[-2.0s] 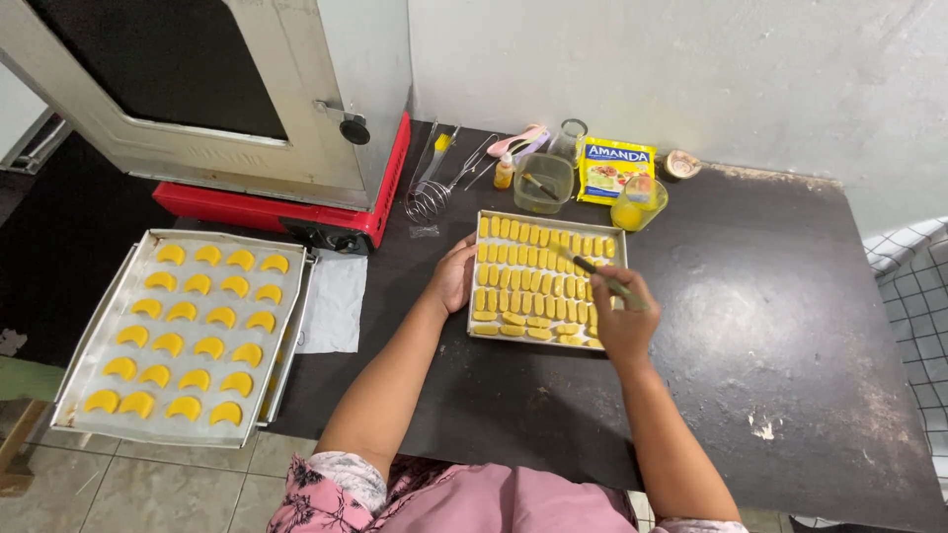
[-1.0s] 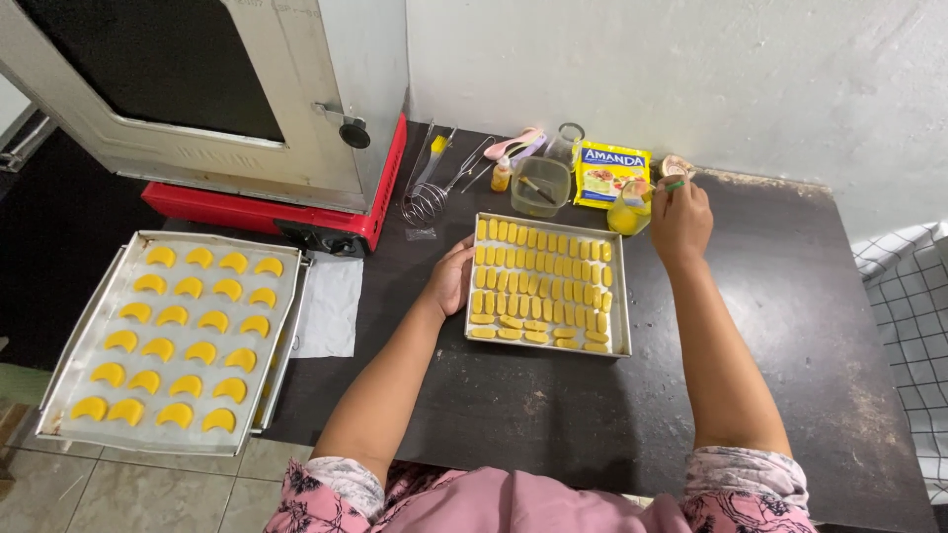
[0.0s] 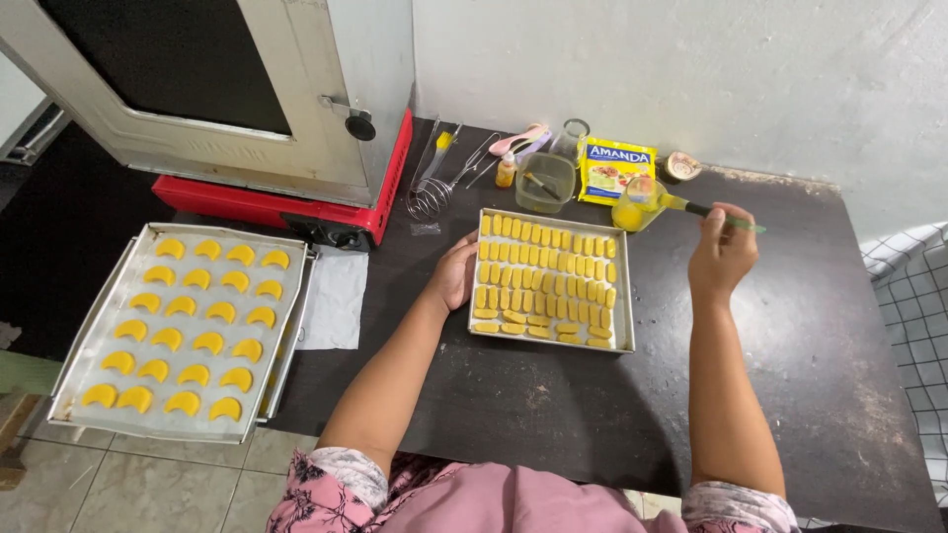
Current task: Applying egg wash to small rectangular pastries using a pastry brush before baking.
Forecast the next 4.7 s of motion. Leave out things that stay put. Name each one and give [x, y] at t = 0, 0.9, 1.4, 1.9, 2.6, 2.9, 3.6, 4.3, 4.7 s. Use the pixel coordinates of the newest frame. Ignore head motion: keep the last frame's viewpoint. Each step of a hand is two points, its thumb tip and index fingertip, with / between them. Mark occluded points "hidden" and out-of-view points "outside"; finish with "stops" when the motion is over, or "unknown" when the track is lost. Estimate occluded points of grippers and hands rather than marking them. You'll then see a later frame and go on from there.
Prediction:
green-handled pastry brush: [708, 213] [543, 311] [537, 322] [545, 314] [537, 321] [544, 327] [534, 330] [541, 317] [531, 328]
right hand: [717, 211]/[714, 207] [537, 313]/[539, 301] [530, 322]/[532, 313] [538, 316]/[539, 302] [529, 318]/[535, 315] [536, 318]/[541, 317] [527, 326]/[531, 320] [536, 318]/[540, 306] [528, 328]/[530, 320]

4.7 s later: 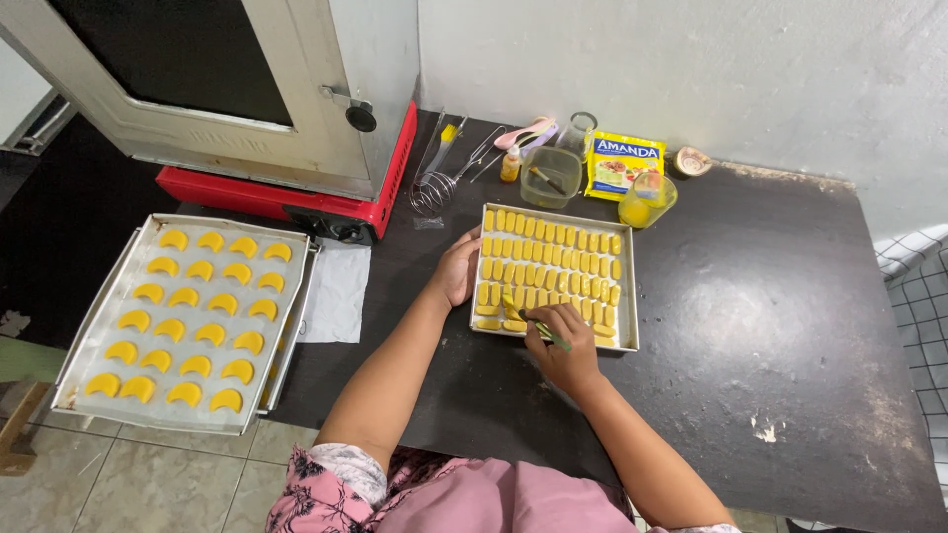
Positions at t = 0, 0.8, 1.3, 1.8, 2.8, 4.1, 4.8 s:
green-handled pastry brush: [533, 323] [538, 310] [543, 319] [533, 316] [683, 214] [680, 178] [720, 198]
right hand: [531, 323]/[533, 315] [534, 311]/[536, 299] [537, 313]/[540, 310] [530, 318]/[533, 306] [675, 214]/[682, 210] [678, 178]/[684, 177] [729, 189]/[731, 192]

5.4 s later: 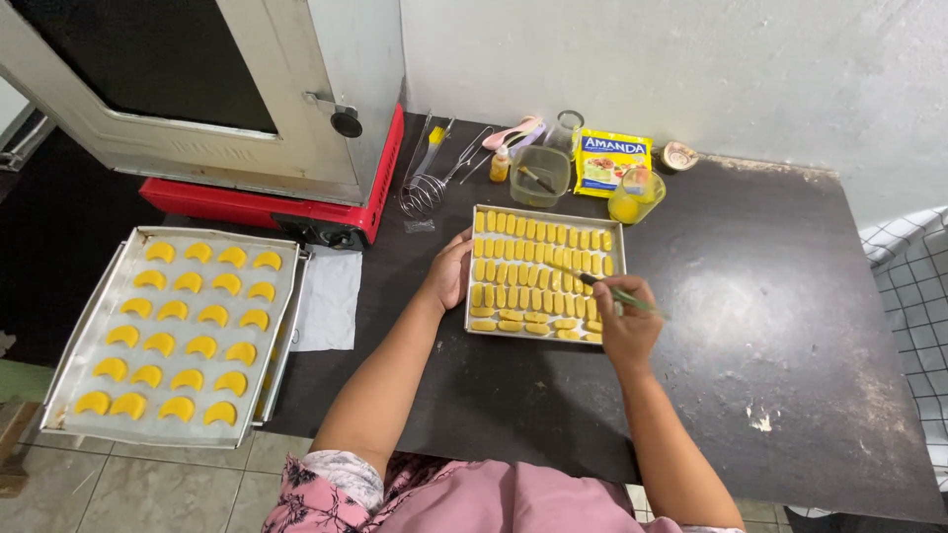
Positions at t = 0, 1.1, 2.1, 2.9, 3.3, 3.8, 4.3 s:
green-handled pastry brush: [604, 286] [541, 328] [535, 333] [544, 320] [533, 323] [544, 332] [539, 322]
right hand: [601, 285]/[607, 280] [532, 326]/[534, 318] [531, 334]/[528, 320] [533, 318]/[543, 307] [525, 321]/[534, 314] [536, 326]/[543, 322] [527, 318]/[532, 305]

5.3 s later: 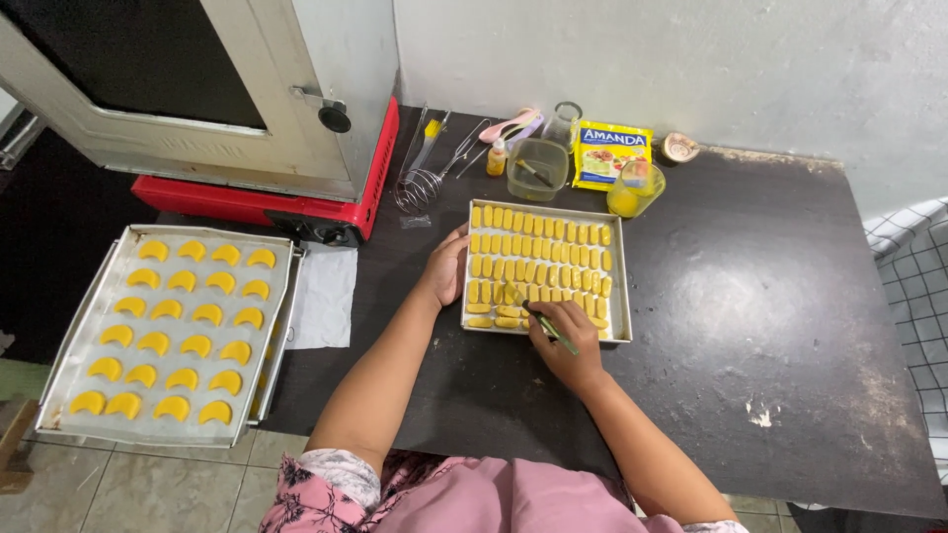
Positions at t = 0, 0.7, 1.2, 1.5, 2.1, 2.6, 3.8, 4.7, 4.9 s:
green-handled pastry brush: [541, 318] [552, 311] [529, 326] [532, 330] [549, 306] [529, 321] [669, 178] stops
right hand: [533, 317]/[536, 305] [544, 311]/[546, 296] [525, 328]/[521, 312] [527, 331]/[525, 317] [540, 309]/[543, 293] [524, 325]/[524, 307] [676, 168]/[679, 171] [667, 167]/[670, 165] [669, 170]/[671, 168]

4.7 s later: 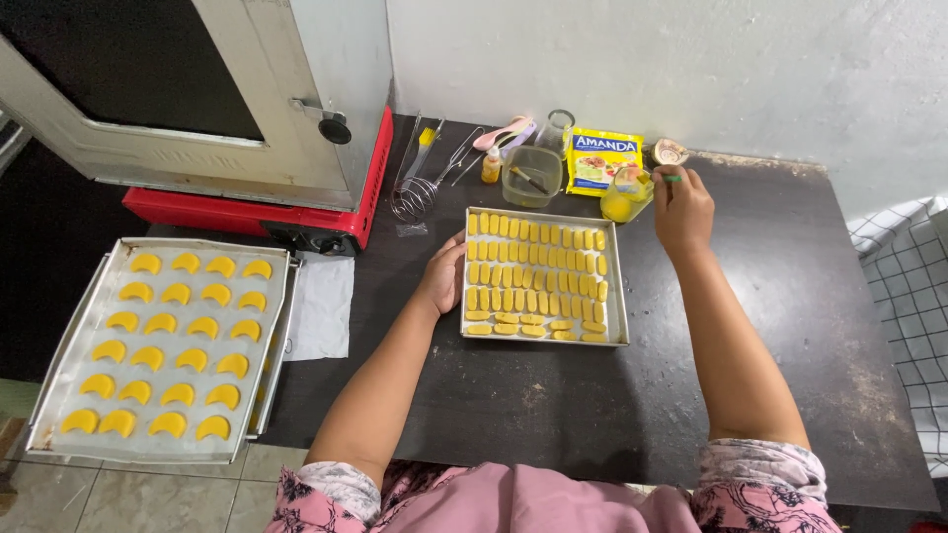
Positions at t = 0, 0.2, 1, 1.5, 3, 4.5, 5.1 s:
green-handled pastry brush: [652, 178] [656, 181] [709, 201] [590, 293] [557, 321] [543, 330] [543, 341]
right hand: [658, 175]/[660, 173] [660, 178]/[662, 176] [722, 197]/[714, 194] [583, 293]/[586, 284] [546, 317]/[550, 309] [534, 327]/[536, 313] [537, 336]/[537, 330]

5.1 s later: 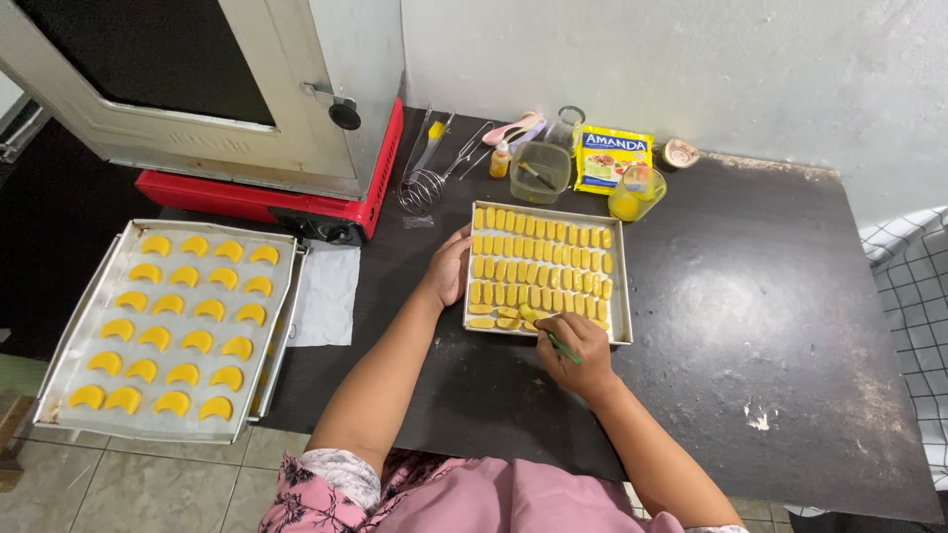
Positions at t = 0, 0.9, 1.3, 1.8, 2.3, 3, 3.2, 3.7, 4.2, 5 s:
green-handled pastry brush: [550, 335] [558, 315] [549, 324] [555, 330] [555, 312] [565, 327] [568, 308] [555, 319] [565, 326] [546, 320]
right hand: [543, 330]/[543, 323] [548, 315]/[555, 301] [537, 322]/[547, 311] [546, 328]/[553, 318] [547, 313]/[550, 298] [555, 321]/[555, 313] [558, 310]/[563, 297] [545, 319]/[548, 308] [555, 319]/[554, 314] [537, 322]/[541, 306]

